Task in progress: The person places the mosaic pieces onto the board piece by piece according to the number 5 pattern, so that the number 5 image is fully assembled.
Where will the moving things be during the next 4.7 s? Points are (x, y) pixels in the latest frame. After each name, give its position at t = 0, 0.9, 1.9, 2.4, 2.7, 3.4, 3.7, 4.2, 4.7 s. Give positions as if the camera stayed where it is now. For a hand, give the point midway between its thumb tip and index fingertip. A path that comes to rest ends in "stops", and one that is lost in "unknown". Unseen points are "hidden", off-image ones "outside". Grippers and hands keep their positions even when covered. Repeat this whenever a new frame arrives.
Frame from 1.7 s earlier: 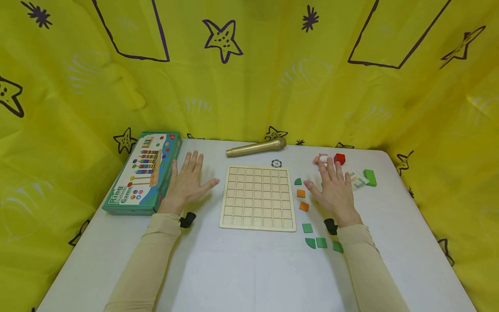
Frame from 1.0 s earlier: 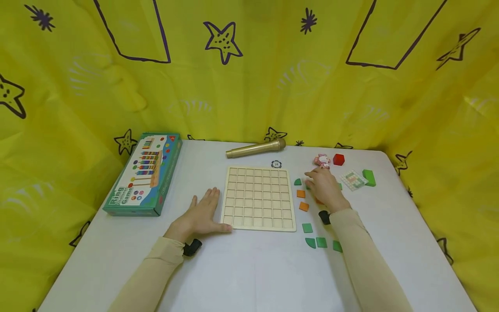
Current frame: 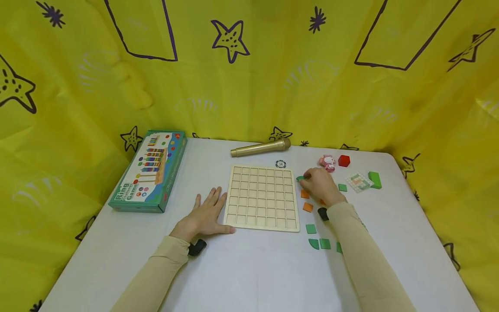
green quarter-circle mosaic piece: (300, 179) (254, 178) stops
green square mosaic piece: hidden (314, 187) (314, 186) (314, 186) (311, 182) (276, 176) (265, 178) stops
right hand: (305, 179) (259, 178) (297, 174) (321, 187) (315, 183) (280, 177) (269, 178) (265, 178) (291, 174)

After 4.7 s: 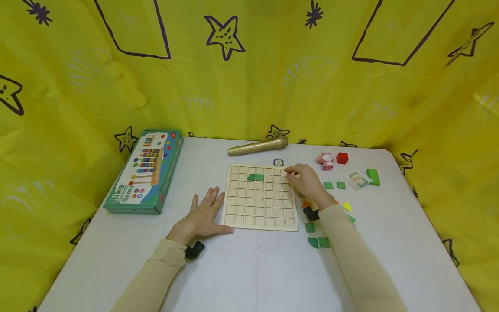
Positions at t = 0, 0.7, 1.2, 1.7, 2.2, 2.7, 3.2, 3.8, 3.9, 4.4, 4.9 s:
green square mosaic piece: (328, 185) (328, 185) (327, 183) (299, 177) (273, 177) (268, 178) stops
green square mosaic piece: (341, 185) (341, 185) (341, 185) (341, 185) (341, 185) (341, 185) (341, 185) (341, 185) (342, 184) (328, 179) (287, 178)
right hand: (289, 173) (334, 186) (332, 185) (303, 178) (277, 178) (273, 179) (281, 176) (349, 182) (348, 185) (333, 183) (292, 180)

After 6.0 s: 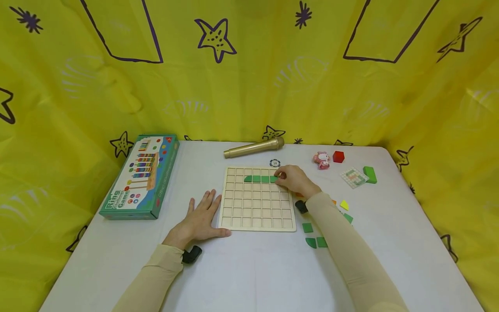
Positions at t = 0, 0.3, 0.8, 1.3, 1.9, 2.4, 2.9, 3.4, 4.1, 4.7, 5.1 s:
orange square mosaic piece: (300, 193) (300, 193) (300, 192) (297, 186) (258, 183) (247, 186) stops
orange square mosaic piece: (321, 198) (321, 198) (321, 198) (321, 198) (321, 198) (321, 198) (321, 198) (318, 196) (316, 194) (282, 193) (256, 193)
right hand: (278, 179) (287, 176) (304, 192) (301, 188) (263, 185) (251, 186) (258, 188) (319, 194) (321, 196) (285, 193) (259, 196)

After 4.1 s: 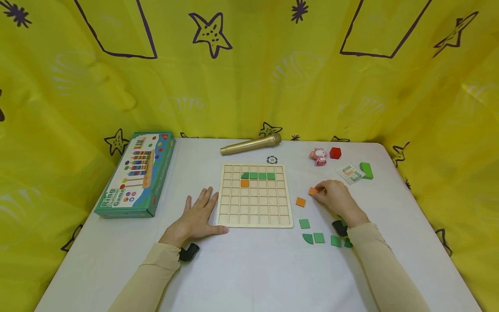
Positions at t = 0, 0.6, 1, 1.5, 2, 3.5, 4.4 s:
orange square mosaic piece: (313, 191) (279, 190) (253, 191) (244, 191) stops
orange square mosaic piece: (300, 202) (300, 202) (300, 202) (300, 202) (300, 202) (296, 198) (268, 189)
right hand: (318, 193) (282, 190) (256, 193) (248, 194) (248, 194) (300, 201) (271, 190)

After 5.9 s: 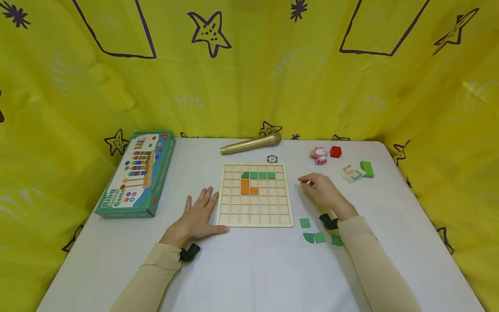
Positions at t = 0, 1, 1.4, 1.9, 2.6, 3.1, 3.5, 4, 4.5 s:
orange square mosaic piece: hidden (321, 191) (298, 186) (275, 186) (263, 191) stops
yellow quarter-circle mosaic piece: (341, 199) (341, 199) (341, 199) (341, 199) (341, 199) (341, 199) (341, 199) (341, 198) (324, 193)
right hand: (304, 184) (324, 193) (301, 187) (276, 189) (266, 191) (293, 186) (342, 191) (344, 200) (329, 196)

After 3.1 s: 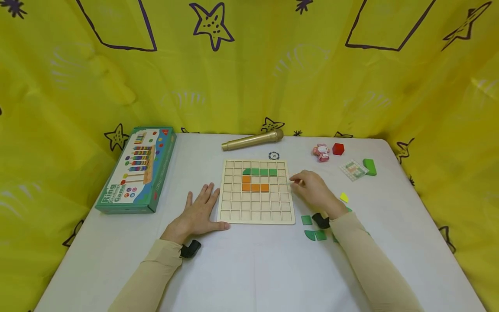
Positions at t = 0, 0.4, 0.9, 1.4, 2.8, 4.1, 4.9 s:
yellow quarter-circle mosaic piece: (344, 197) (344, 197) (343, 196) (327, 191) (274, 188) stops
green square mosaic piece: (346, 211) (346, 211) (346, 211) (346, 211) (346, 211) (336, 203) (277, 197)
right hand: (295, 183) (344, 189) (347, 198) (331, 194) (284, 188) (338, 205) (280, 199)

